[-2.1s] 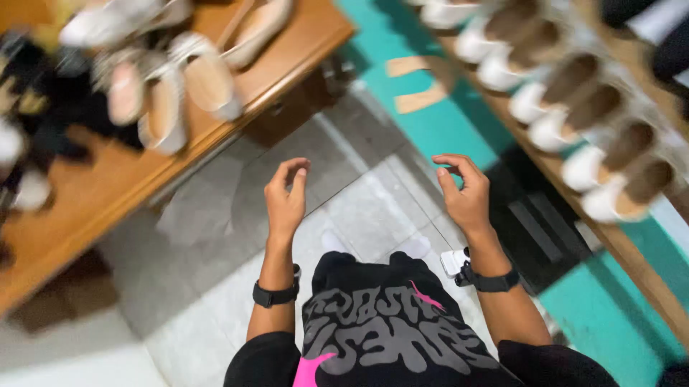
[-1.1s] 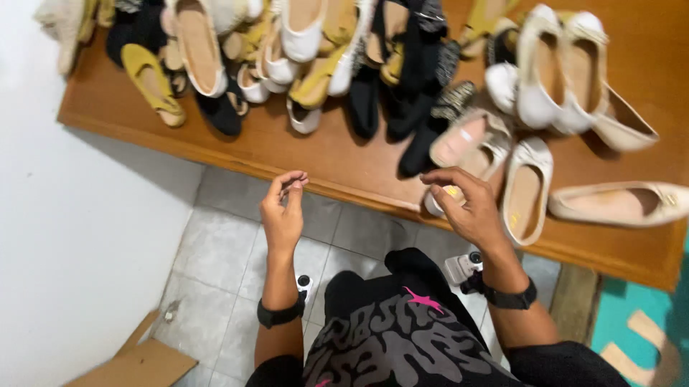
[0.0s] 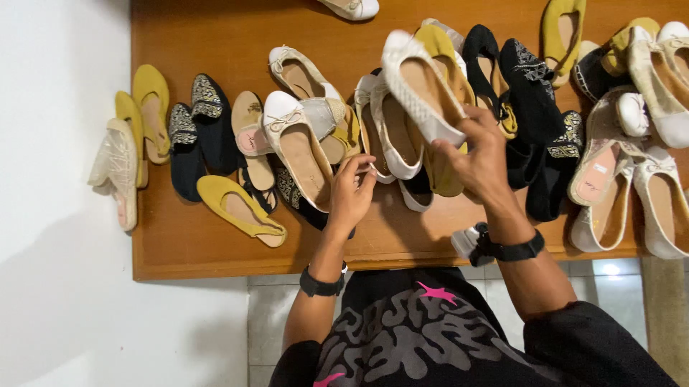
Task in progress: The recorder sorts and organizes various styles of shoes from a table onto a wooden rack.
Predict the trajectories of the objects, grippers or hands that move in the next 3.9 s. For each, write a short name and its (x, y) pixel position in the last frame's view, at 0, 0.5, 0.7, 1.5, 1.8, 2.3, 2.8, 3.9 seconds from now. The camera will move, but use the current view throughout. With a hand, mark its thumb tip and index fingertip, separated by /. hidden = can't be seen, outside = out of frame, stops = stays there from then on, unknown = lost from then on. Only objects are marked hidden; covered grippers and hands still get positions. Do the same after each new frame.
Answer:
white quilted ballet flat: (423, 88) (472, 73) (485, 85) (499, 95) stops
cream ballet flat with white toe and bow: (396, 127) (391, 121) (383, 120) (336, 122) (348, 127) (403, 123) (427, 121) (457, 91)
cream ballet flat with white toe and bow: (369, 129) (369, 129) (369, 129) (373, 118) (391, 118) (480, 97) (467, 122) (514, 84)
left hand: (373, 170)/(373, 158) (409, 167)/(398, 142) (409, 169)/(386, 156) (356, 184)/(334, 170) (352, 170)/(341, 172) (400, 171)/(389, 148) (423, 162)/(404, 135) (458, 162)/(425, 122)
right hand: (435, 145)/(446, 125) (466, 134)/(480, 124) (475, 136)/(489, 124) (381, 180)/(382, 159) (389, 173)/(395, 164) (463, 175)/(469, 167) (463, 171)/(484, 150) (494, 158)/(522, 107)

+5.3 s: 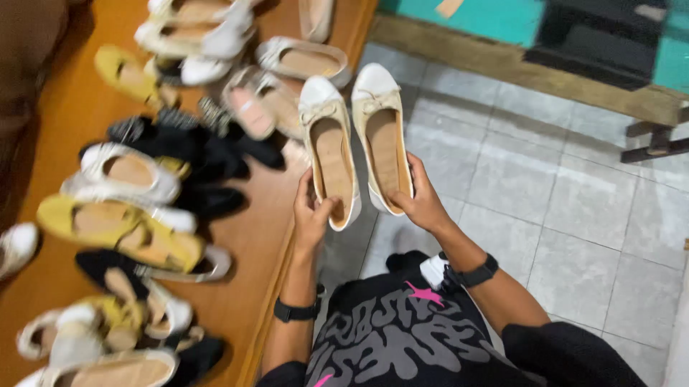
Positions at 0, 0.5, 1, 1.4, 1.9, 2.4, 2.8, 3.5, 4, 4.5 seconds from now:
cream ballet flat with white toe and bow: (329, 151) (547, 78) outside outside outside outside outside outside outside outside
cream ballet flat with white toe and bow: (382, 138) (595, 84) outside outside outside outside outside outside outside outside
left hand: (337, 196)/(315, 163) (525, 130)/(507, 90) (638, 36)/(627, 7) outside outside outside outside outside outside outside
right hand: (388, 194)/(402, 153) (582, 132)/(604, 106) outside outside outside outside outside outside outside outside

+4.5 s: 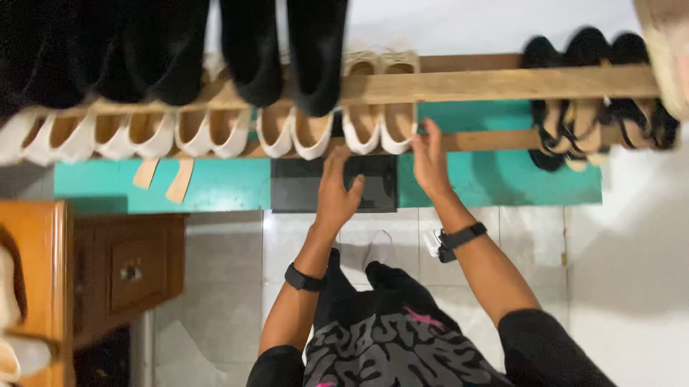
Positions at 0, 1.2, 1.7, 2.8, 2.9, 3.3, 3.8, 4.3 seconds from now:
left hand: (357, 175)/(339, 147) outside outside outside outside outside outside outside
right hand: (416, 139)/(426, 123) outside outside outside outside outside outside outside

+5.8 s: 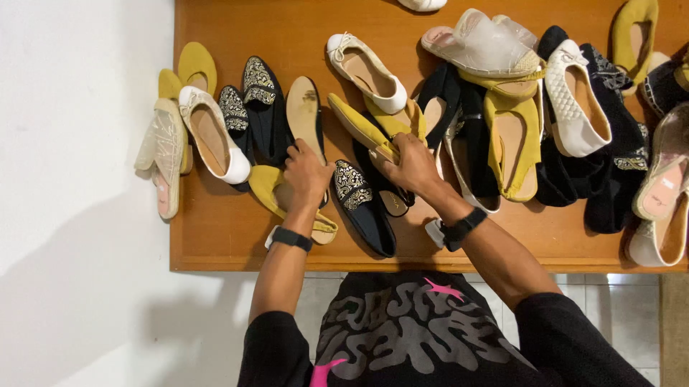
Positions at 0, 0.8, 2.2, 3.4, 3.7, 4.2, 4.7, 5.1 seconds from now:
mustard yellow slingback flat: (364, 127) (438, 96) (439, 106) stops
black slingback flat with tan insole: (306, 124) (281, 143) (326, 154) (389, 153) (403, 144) (457, 158) (539, 190) outside
black slingback flat with tan insole: (312, 184) (312, 184) (301, 144) (290, 127) (334, 134) (380, 152) (428, 168) (544, 216)
left hand: (332, 163)/(297, 141) (279, 180)/(282, 169) (317, 170)/(321, 163) (303, 156)/(291, 151) (329, 167)/(310, 155) (401, 202)/(381, 165) (450, 222)/(436, 189) (551, 281)/(542, 246)
right hand: (390, 164)/(399, 147) (437, 154)/(444, 132) (351, 166)/(353, 153) (396, 175)/(396, 165) (404, 172)/(404, 153) (438, 193)/(437, 173) (491, 217)/(488, 195) (606, 293)/(611, 262)

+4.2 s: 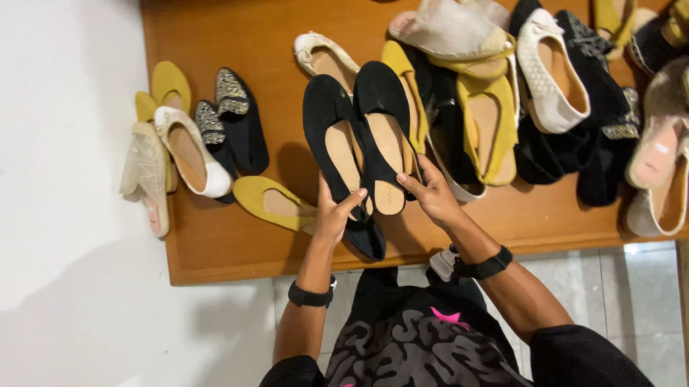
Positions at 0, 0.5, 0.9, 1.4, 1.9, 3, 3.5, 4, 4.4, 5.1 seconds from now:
black slingback flat with tan insole: (384, 137) (449, 147) (615, 206) outside outside outside outside outside outside outside
black slingback flat with tan insole: (335, 145) (388, 154) (518, 187) outside outside outside outside outside outside outside
left hand: (362, 190)/(338, 157) (414, 203)/(397, 172) (525, 247)/(512, 213) outside outside outside outside outside outside outside
right hand: (398, 175)/(397, 156) (455, 191)/(452, 168) (584, 251)/(586, 217) outside outside outside outside outside outside outside

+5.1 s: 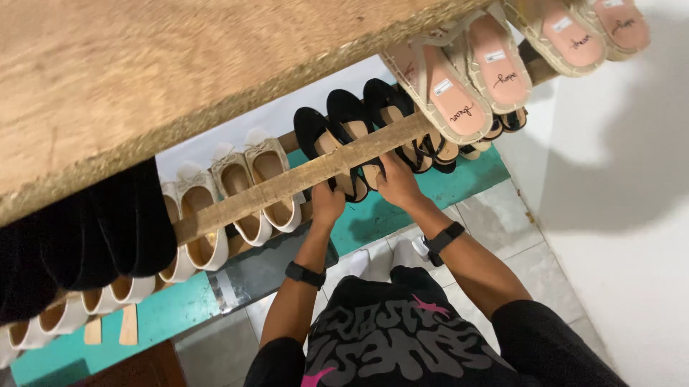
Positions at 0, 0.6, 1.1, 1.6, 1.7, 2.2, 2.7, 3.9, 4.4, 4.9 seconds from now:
black slingback flat with tan insole: (356, 140) (352, 142) (345, 142) (307, 163) stops
black slingback flat with tan insole: (326, 154) (319, 154) (310, 149) (302, 154) (295, 158) (274, 174) stops
black slingback flat with tan insole: (396, 125) (396, 125) (396, 125) (396, 125) (396, 125) (344, 133) (336, 138) (349, 156) stops
black slingback flat with tan insole: (436, 140) (436, 140) (436, 140) (436, 140) (436, 140) (386, 147) (388, 163) (383, 160) stops
black slingback flat with tan insole: (489, 129) (489, 129) (489, 129) (489, 129) (489, 129) (489, 129) (489, 129) (408, 139) (424, 146) (424, 146)
black slingback flat with tan insole: (514, 118) (514, 118) (514, 118) (514, 118) (514, 118) (514, 118) (514, 118) (426, 98) (444, 108) hidden
left hand: (338, 185)/(334, 169) (335, 180)/(328, 173) (341, 191)/(319, 170) (339, 189)/(319, 162) (342, 190)/(324, 159) (357, 159)/(336, 145) (360, 168)/(337, 157) (411, 165)/(389, 136) (391, 190)/(384, 171) (230, 305)/(225, 296)
right hand: (380, 172)/(380, 136) (368, 179)/(366, 144) (365, 179)/(359, 145) (377, 168)/(368, 148) (391, 154)/(384, 140) (403, 139)/(405, 129) (384, 167)/(388, 144) (418, 143)/(435, 113) (444, 148)/(449, 136) (321, 216)/(317, 213)

